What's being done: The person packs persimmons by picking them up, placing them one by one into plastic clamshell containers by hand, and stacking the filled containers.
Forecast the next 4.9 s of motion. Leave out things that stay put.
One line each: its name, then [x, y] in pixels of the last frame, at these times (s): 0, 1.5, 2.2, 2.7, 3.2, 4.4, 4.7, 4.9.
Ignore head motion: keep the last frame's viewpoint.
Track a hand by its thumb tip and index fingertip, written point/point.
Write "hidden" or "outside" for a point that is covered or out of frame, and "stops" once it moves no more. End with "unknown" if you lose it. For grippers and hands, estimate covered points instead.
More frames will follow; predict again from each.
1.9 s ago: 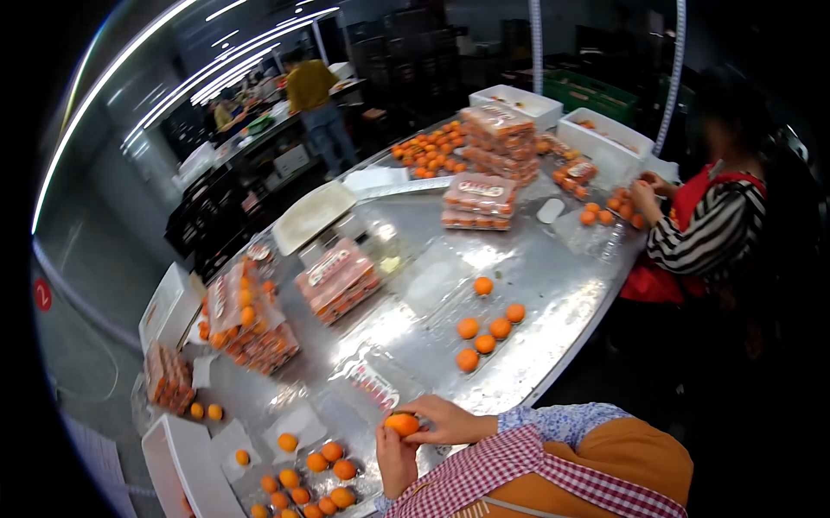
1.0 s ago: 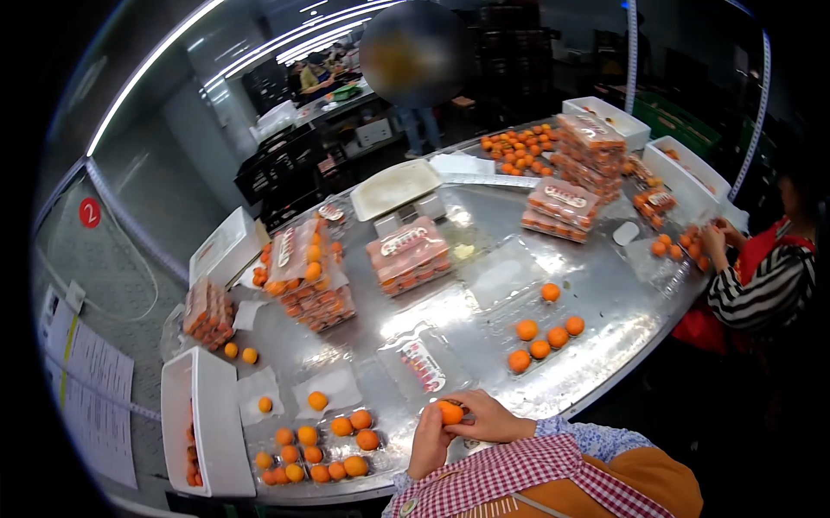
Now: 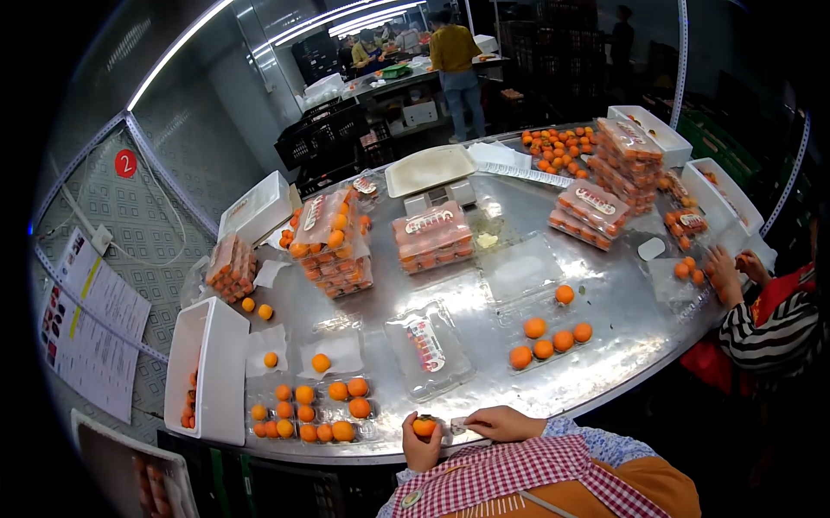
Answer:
right hand: [471, 430]/[466, 424] [517, 424]/[515, 422] [514, 420]/[524, 421] [514, 415]/[511, 412] [511, 420]/[513, 420] [511, 417]/[512, 416] [512, 417]/[513, 416] [513, 418]/[522, 418]

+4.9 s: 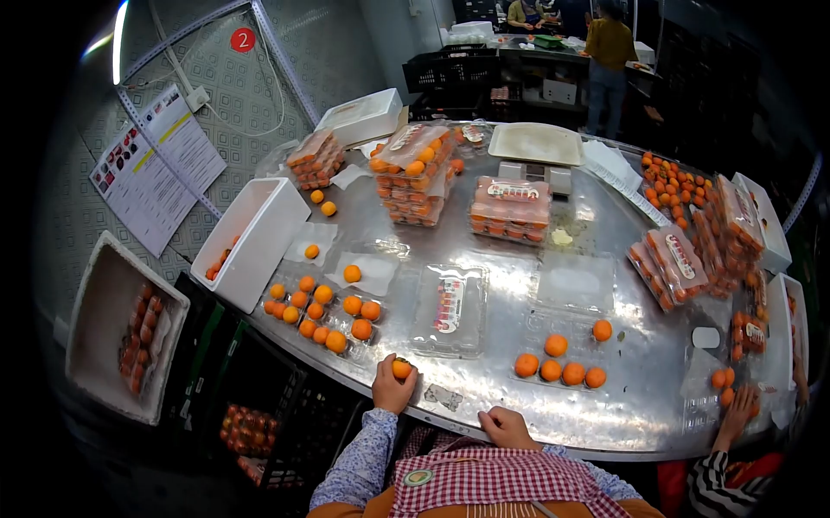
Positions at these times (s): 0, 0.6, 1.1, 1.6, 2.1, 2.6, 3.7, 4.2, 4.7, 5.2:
orange persimmon: [401, 369] [401, 369] [402, 369] [402, 368] [402, 369] [397, 367] [368, 345] [283, 369] [262, 427] [214, 410]
empty clear clamshell with label: [449, 310] [449, 310] [449, 310] [449, 310] [449, 310] [449, 310] [439, 333] [342, 323] [259, 347] [195, 353]
right hand: [481, 417]/[489, 423] [481, 415]/[490, 423] [481, 414]/[490, 424] [481, 414]/[485, 411] [479, 415]/[484, 416] [478, 399]/[483, 394] [454, 359]/[466, 351] [360, 347]/[368, 328] [267, 346]/[272, 330] [231, 369]/[225, 345]

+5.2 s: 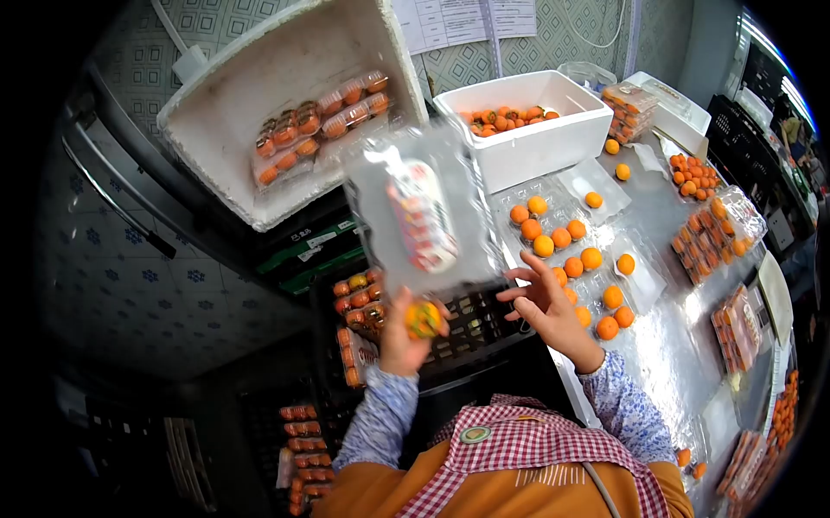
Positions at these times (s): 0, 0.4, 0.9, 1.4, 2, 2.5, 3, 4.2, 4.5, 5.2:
orange persimmon: [423, 319] [309, 131] [546, 242] [642, 336] [638, 335] [638, 337] [643, 340] [632, 341] [631, 345] [620, 345]
empty clear clamshell with label: [423, 211] [318, 90] [324, 120] stops
left hand: [399, 287]/[423, 288] [290, 101]/[311, 108] [533, 215]/[549, 220] [629, 328]/[636, 319] [635, 340]/[638, 334] [634, 353]/[637, 319] [636, 356]/[644, 325] [624, 358]/[629, 327] stops
right hand: [517, 303]/[521, 260] [552, 333]/[544, 328] [577, 328]/[587, 306] [640, 353]/[652, 325] [634, 354]/[652, 331] [647, 348]/[649, 332] [656, 345]/[645, 329] [645, 347]/[640, 327] [648, 347]/[633, 332] [632, 350]/[615, 340]

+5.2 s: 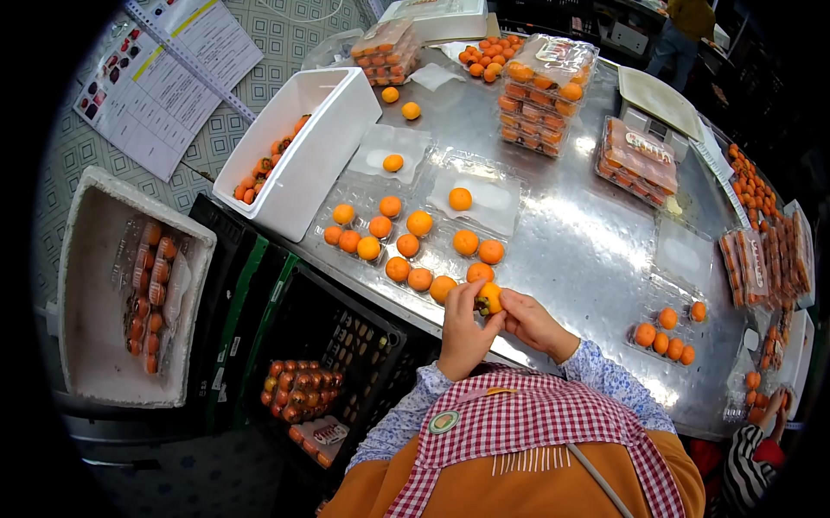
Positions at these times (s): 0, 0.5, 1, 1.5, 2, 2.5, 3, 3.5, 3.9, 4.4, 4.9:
orange persimmon: [488, 298] [491, 292] [470, 292] [315, 223] stops
clear clamshell of twelve persimmons: [300, 388] [300, 388] [300, 388] [300, 388] [300, 388] [300, 388] [286, 391] [298, 389] [286, 350] [474, 314] [581, 330]
left hand: [501, 314]/[482, 280] [492, 306]/[481, 274] [469, 310]/[467, 276] [324, 231]/[307, 214] [321, 233]/[313, 219] [269, 317]/[271, 312] [319, 401]/[301, 383] [314, 391]/[301, 381] [254, 363]/[248, 346] [435, 304]/[437, 278] [556, 308]/[554, 285]
right hand: [505, 294]/[483, 293] [506, 296]/[489, 278] [479, 314]/[474, 275] [483, 301]/[478, 281] [490, 307]/[486, 299] [488, 332]/[483, 329] [456, 358]/[451, 356] [460, 358]/[455, 356] [462, 350]/[455, 349] [543, 320]/[529, 297] [612, 362]/[617, 333]

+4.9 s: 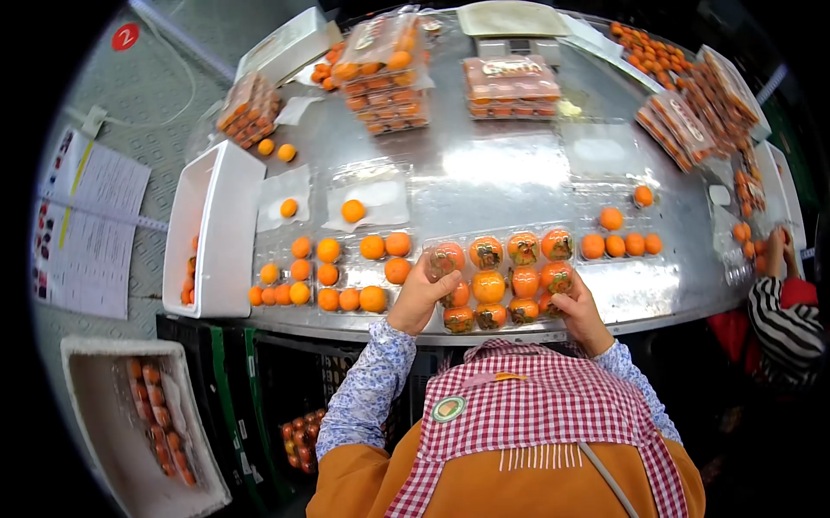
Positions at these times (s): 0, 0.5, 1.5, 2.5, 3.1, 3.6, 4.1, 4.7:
clear clamshell of twelve persimmons: [501, 280] [537, 276] [598, 282] [668, 308] [653, 303] [628, 297] [648, 298] [684, 295]
left hand: [457, 272]/[453, 249] [481, 245]/[492, 243] [513, 246]/[523, 243] [617, 311]/[602, 275] [590, 283]/[600, 280] unknown
right hand: [554, 294]/[552, 262] [586, 283]/[575, 269] [629, 286]/[608, 274] [687, 327]/[672, 308] [676, 318]/[661, 301] [680, 316]/[665, 296] [674, 314]/[658, 300] [706, 313]/[689, 303]

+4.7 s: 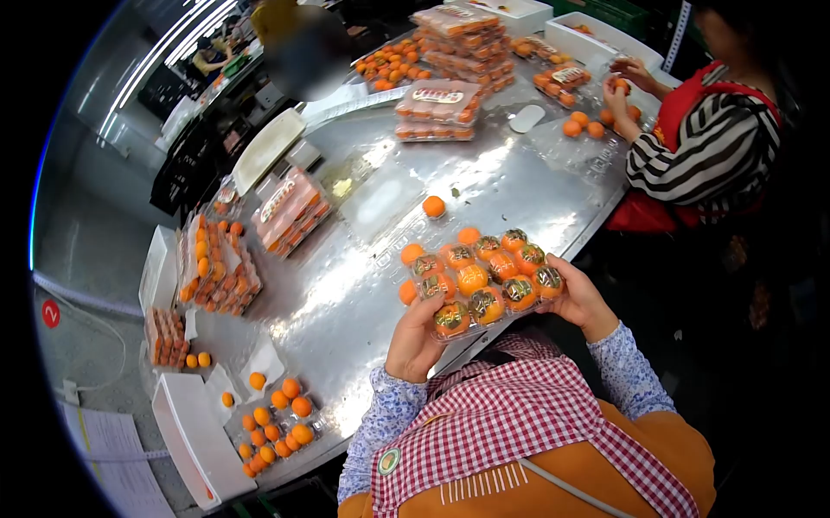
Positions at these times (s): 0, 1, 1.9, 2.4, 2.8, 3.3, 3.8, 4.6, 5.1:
clear clamshell of twelve persimmons: [481, 281] [396, 330] [407, 315] [467, 298] [481, 289] [502, 272] [510, 273] [340, 381] hidden
left hand: [439, 296]/[448, 282] [373, 365]/[360, 348] [369, 347]/[359, 332] [427, 318]/[421, 310] [449, 307]/[440, 289] [463, 291]/[454, 271] [472, 300]/[458, 280] [330, 396]/[319, 395] unknown
right hand: [551, 256]/[526, 263] [451, 316]/[439, 294] [471, 288]/[455, 273] [534, 281]/[512, 277] [551, 275]/[532, 269] [568, 251]/[548, 247] [572, 258]/[553, 253] [390, 368]/[377, 343] unknown

